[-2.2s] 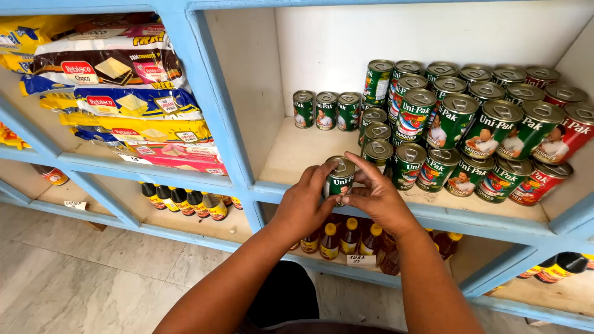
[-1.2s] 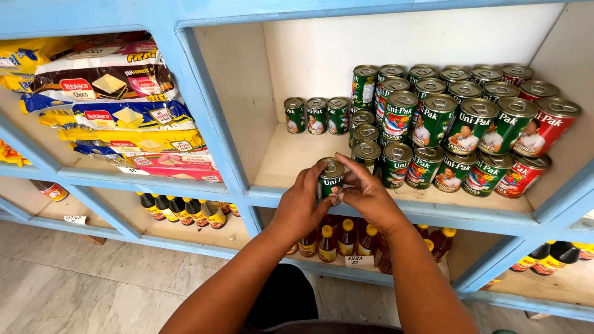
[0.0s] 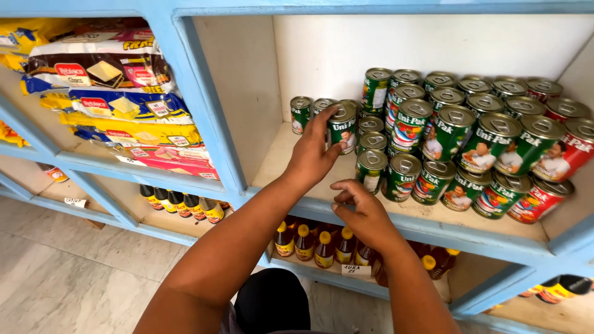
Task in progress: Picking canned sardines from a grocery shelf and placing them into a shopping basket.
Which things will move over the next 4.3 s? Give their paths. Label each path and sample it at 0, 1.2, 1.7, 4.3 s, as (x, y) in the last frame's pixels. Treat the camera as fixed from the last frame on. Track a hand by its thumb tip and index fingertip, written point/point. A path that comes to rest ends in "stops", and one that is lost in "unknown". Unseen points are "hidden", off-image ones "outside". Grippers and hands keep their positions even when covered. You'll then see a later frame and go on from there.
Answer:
green Uni-Pak sardine can: (342, 128) (360, 93) (369, 87) (358, 82)
left hand: (342, 148)/(334, 107) (356, 109)/(353, 75) (355, 114)/(361, 87) (341, 129)/(351, 119)
right hand: (335, 209)/(333, 190) (365, 87)/(355, 74) (383, 87)/(381, 76) outside

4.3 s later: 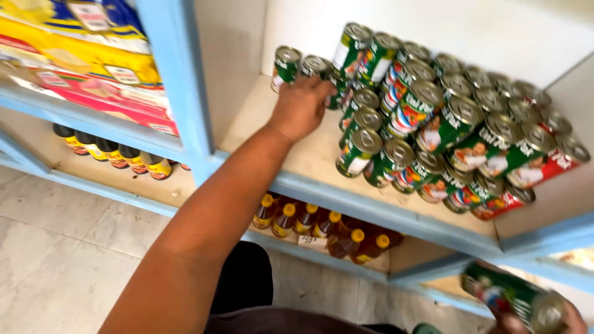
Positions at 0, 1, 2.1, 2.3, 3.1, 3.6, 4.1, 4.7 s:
green Uni-Pak sardine can: (510, 295) (340, 164) (312, 152) (295, 131) (275, 100) (258, 74) (264, 69) (251, 57)
left hand: (319, 103)/(332, 93) (322, 136)/(333, 124) (310, 171)/(314, 126) (299, 155)/(296, 111) (281, 136)/(286, 127) (264, 113)/(264, 83) (266, 103)/(271, 86) (270, 119)/(273, 111)
right hand: (492, 328)/(528, 314) (332, 187)/(368, 153) (321, 174)/(335, 136) (318, 175)/(325, 143) (312, 177)/(315, 152) stops

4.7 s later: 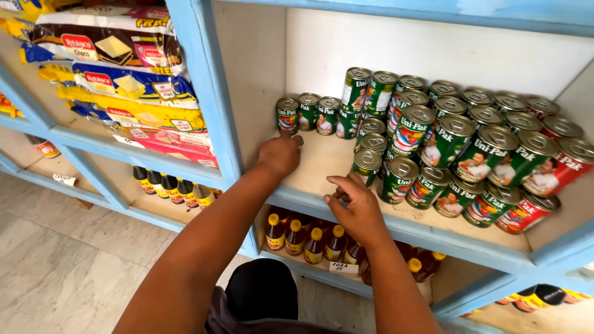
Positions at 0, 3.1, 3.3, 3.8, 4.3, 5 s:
green Uni-Pak sardine can: hidden outside outside (327, 224) (317, 191) (311, 86)
left hand: (295, 152)/(299, 145) (278, 163)/(286, 160) (294, 195)/(304, 186) (300, 250)/(318, 193) (310, 218)/(320, 171) (311, 107)/(306, 65)
right hand: (327, 199)/(329, 179) outside outside (327, 244)/(347, 196) (314, 210)/(337, 161) (342, 196)/(347, 184)

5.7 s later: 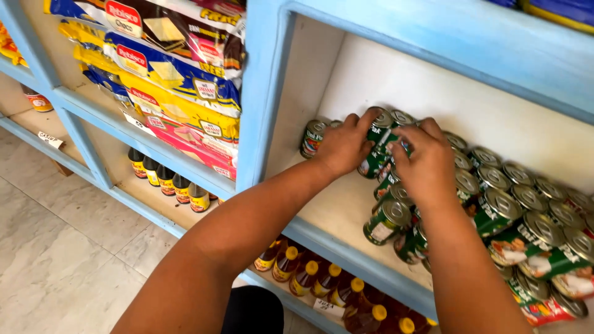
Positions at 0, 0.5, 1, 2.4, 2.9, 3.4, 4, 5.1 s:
green Uni-Pak sardine can: hidden hidden hidden outside outside outside (397, 294) (389, 242)
right hand: (394, 147)/(396, 133) (378, 130)/(379, 122) (385, 124)/(385, 120) outside outside unknown

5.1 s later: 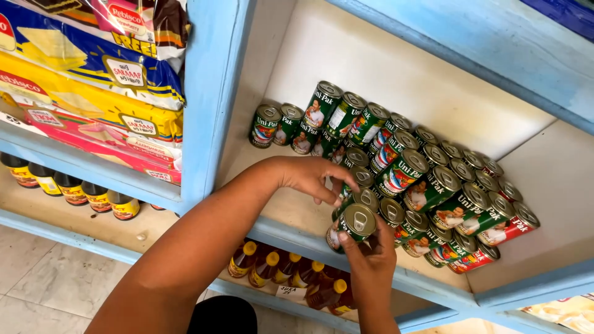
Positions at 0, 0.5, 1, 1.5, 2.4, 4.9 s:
green Uni-Pak sardine can: (351, 227) (350, 223) (340, 214) (343, 164) (313, 96) hidden
left hand: (337, 207)/(358, 193) (336, 216)/(362, 198) (326, 222)/(366, 196) (334, 179)/(359, 142) (305, 113)/(314, 78) unknown
right hand: (343, 234)/(367, 210) (345, 238)/(375, 213) (338, 227)/(358, 210) (344, 179)/(356, 160) (325, 122)/(321, 93) outside

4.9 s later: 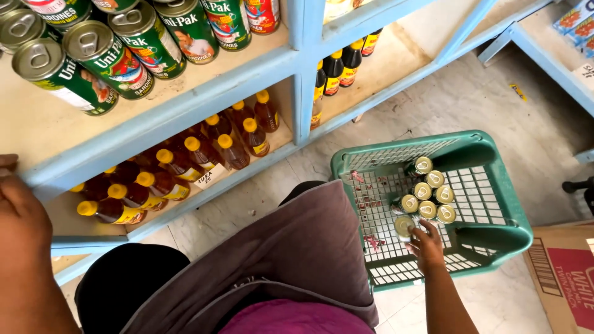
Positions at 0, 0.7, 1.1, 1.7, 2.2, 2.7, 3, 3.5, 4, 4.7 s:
green Uni-Pak sardine can: (406, 228) (248, 174) (127, 188) (1, 161) outside outside outside outside outside outside
right hand: (411, 230)/(422, 221) (267, 184)/(251, 154) (143, 194)/(145, 165) (75, 164)/(33, 133) (52, 187)/outside (36, 185)/outside outside outside outside outside

